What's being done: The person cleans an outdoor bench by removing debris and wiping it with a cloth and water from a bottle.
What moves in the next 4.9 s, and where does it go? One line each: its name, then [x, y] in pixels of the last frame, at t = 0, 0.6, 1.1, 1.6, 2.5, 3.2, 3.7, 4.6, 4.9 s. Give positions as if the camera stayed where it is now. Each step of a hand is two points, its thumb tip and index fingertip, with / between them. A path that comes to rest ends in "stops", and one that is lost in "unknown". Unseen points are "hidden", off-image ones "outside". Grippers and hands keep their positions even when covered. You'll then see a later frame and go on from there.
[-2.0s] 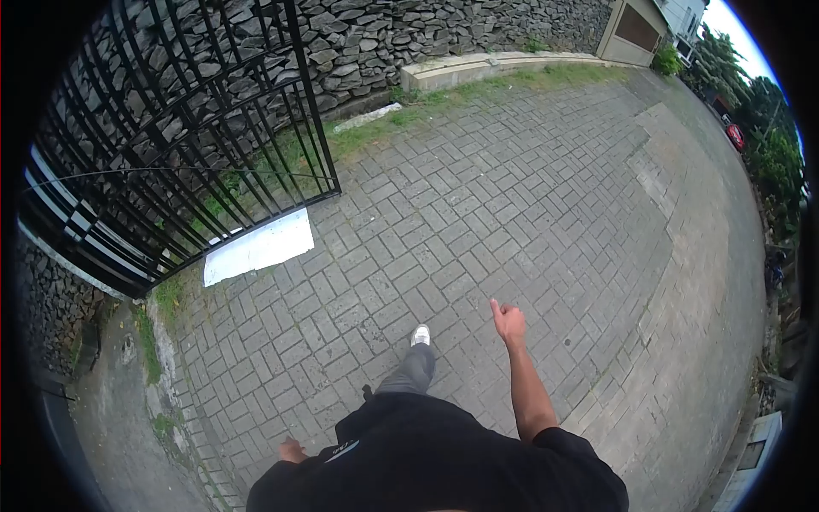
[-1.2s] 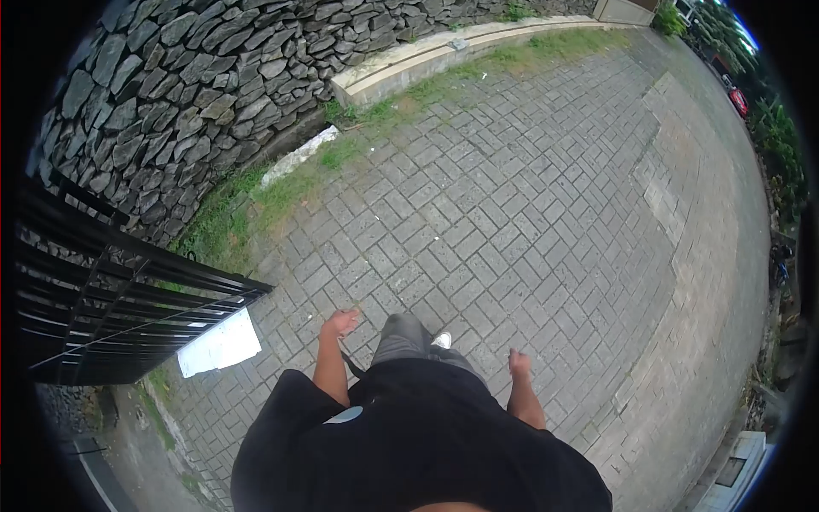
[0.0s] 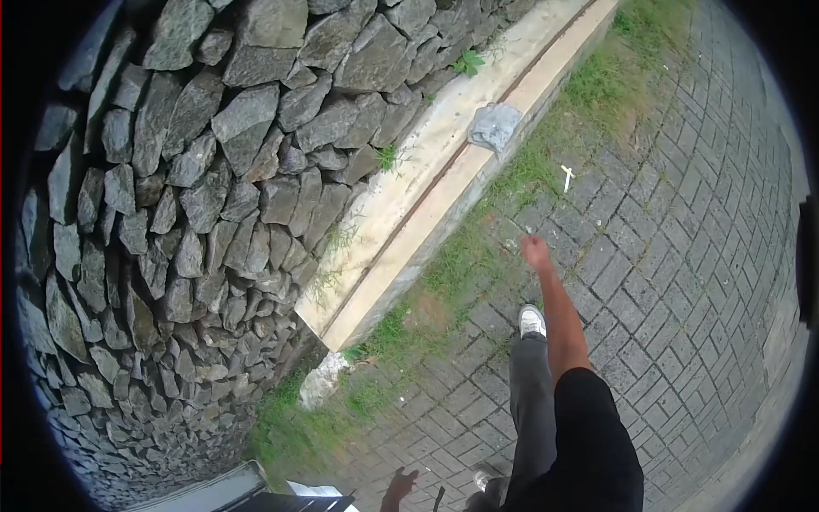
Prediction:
grey cloth: [494, 127] [488, 136] outside outside outside outside outside outside outside
left hand: [416, 472]/[404, 468] [454, 499]/[454, 499] outside unknown
right hand: [522, 237]/[522, 242] [494, 150]/[502, 155] outside outside outside outside outside outside outside

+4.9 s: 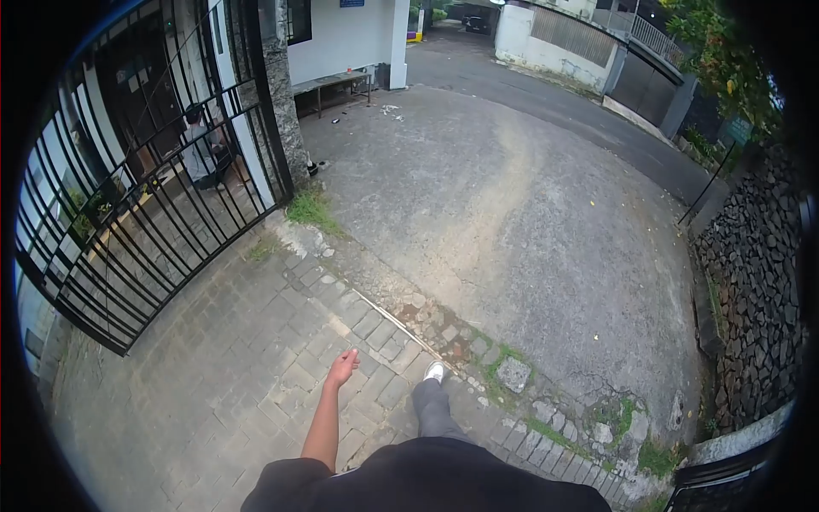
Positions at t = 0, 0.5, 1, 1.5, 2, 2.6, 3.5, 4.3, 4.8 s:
grey cloth: [512, 369] [470, 194] [425, 128] [402, 97] [382, 82] [366, 72] [336, 72] [326, 80] [333, 78]
left hand: [353, 354]/[353, 358] [320, 288]/[318, 304] [356, 132]/[355, 141] [336, 146]/[336, 160] [337, 94]/[336, 101] [323, 96]/[323, 102] [309, 86]/[304, 88] unknown
right hand: [516, 421]/[511, 419] [475, 188]/[472, 192] [456, 195]/[452, 199] [404, 96]/[405, 96] [406, 113]/[408, 116] [365, 70]/[367, 71] [338, 72]/[336, 70] [328, 80]/[326, 80] [335, 78]/[333, 77]

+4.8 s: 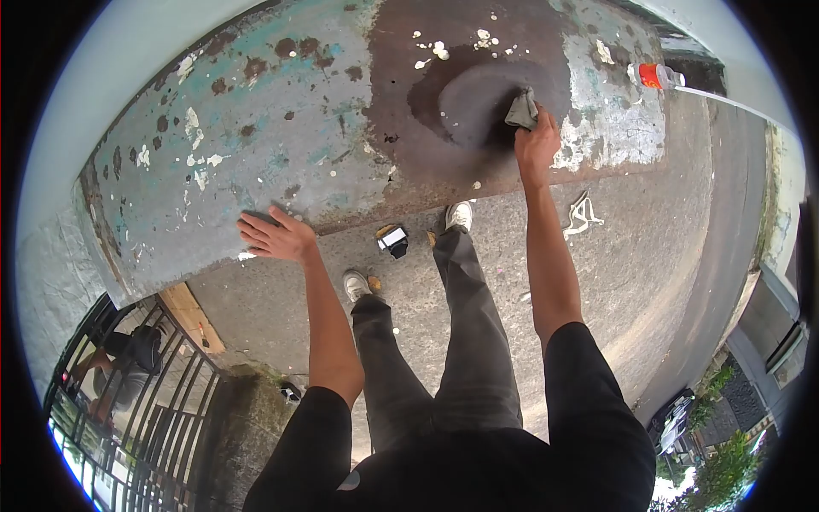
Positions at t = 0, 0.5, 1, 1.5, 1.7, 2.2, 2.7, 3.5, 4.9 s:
grey cloth: [521, 110] [516, 116] [490, 48] [466, 162] [543, 136] [502, 124] [486, 133] [459, 43] [405, 223]
right hand: [528, 128]/[532, 103] [525, 120]/[528, 108] [498, 65]/[502, 48] [475, 177]/[459, 169] [547, 140]/[542, 123] [516, 127]/[508, 108] [500, 152]/[493, 119] [475, 56]/[464, 33] [376, 251]/[399, 222]

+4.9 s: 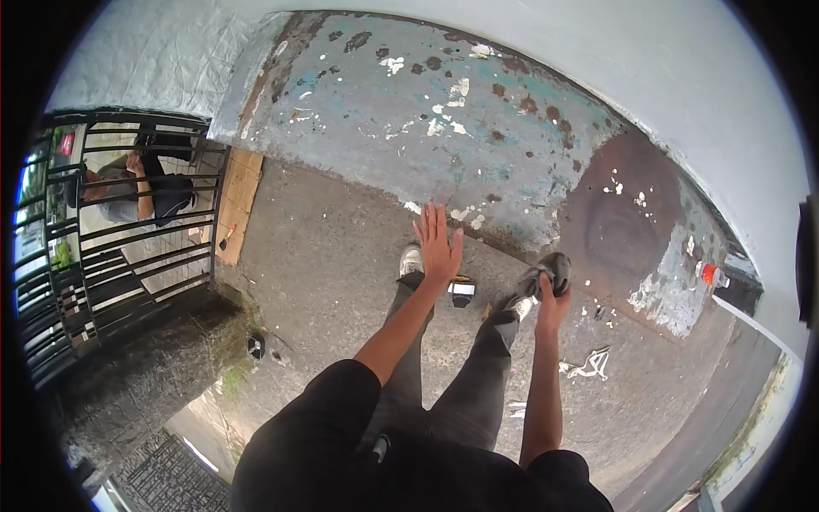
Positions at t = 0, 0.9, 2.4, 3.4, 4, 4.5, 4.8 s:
grey cloth: [549, 274] [629, 307] [656, 294] stops
clear plastic bottle with red label: [713, 275] [713, 275] [718, 291] [547, 268] [521, 268] [545, 274] [578, 259]
white bottle cap: hidden hidden [725, 284] [554, 256] [514, 254] [509, 254] [472, 274]
left hand: [456, 229]/[436, 205] [485, 274]/[478, 268] [724, 294]/[729, 285] [559, 267]/[560, 248] [527, 254]/[504, 249] [518, 250]/[499, 268] [479, 273]/[468, 285]
right hand: [543, 275]/[556, 269] [638, 308]/[642, 317] [664, 354]/[679, 361] [535, 278]/[562, 251] [519, 275]/[541, 259] [546, 283]/[567, 267] [578, 268]/[595, 252]

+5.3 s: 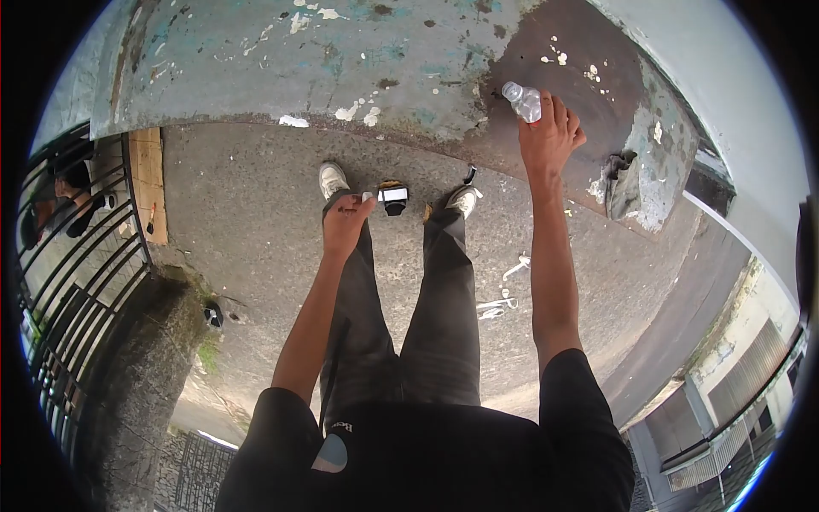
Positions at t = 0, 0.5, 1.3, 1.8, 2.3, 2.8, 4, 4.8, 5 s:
clear plastic bottle with red label: [530, 108] [526, 108] [529, 109] [529, 111] [517, 140] [572, 86] [589, 13] [600, 23] [601, 52]
white bottle cap: [367, 197] [356, 194] [361, 177] [359, 182] [359, 181] [363, 48] stops
left hand: [371, 199]/[364, 202] [361, 197]/[356, 198] [368, 181]/[359, 178] [366, 185]/[357, 183] [366, 185]/[357, 182] [380, 53]/[355, 52] [376, 41]/[353, 40] [378, 42]/[353, 43] [381, 43]/[359, 40]
right hand: [526, 116]/[543, 93] [528, 122]/[539, 95] [528, 118]/[542, 96] [527, 121]/[543, 97] [516, 149]/[532, 126] [558, 95]/[587, 77] [588, 22]/[599, 8] [584, 18]/[615, 22] [583, 46]/[617, 51]

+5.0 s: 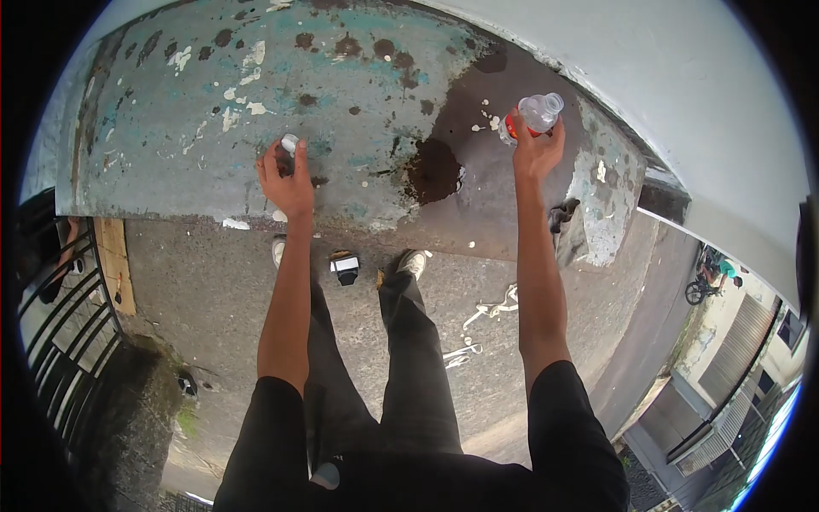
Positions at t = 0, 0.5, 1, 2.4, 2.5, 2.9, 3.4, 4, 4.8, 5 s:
clear plastic bottle with red label: [532, 116] [496, 273] [587, 185] [589, 209] [563, 252] [532, 332] [501, 427] outside [137, 172] [144, 166]
white bottle cap: [289, 143] [484, 262] [369, 323] [419, 295] [469, 276] [527, 321] [506, 414] [303, 506] hidden hidden
left hand: [306, 144]/[285, 141] [482, 274]/[482, 250] [378, 330]/[363, 317] [427, 308]/[411, 290] [472, 293]/[462, 271] [524, 331]/[524, 314] [501, 432]/[502, 398] outside/[298, 493] [128, 177]/[119, 169] [134, 171]/[124, 162]
right hand: [512, 114]/[550, 111] [478, 274]/[513, 259] [577, 190]/[600, 182] [573, 209]/[603, 206] [548, 252]/[582, 243] [520, 339]/[552, 327] [485, 435]/[499, 399] outside/[292, 450] [425, 431]/[441, 430] [439, 417]/[456, 411]

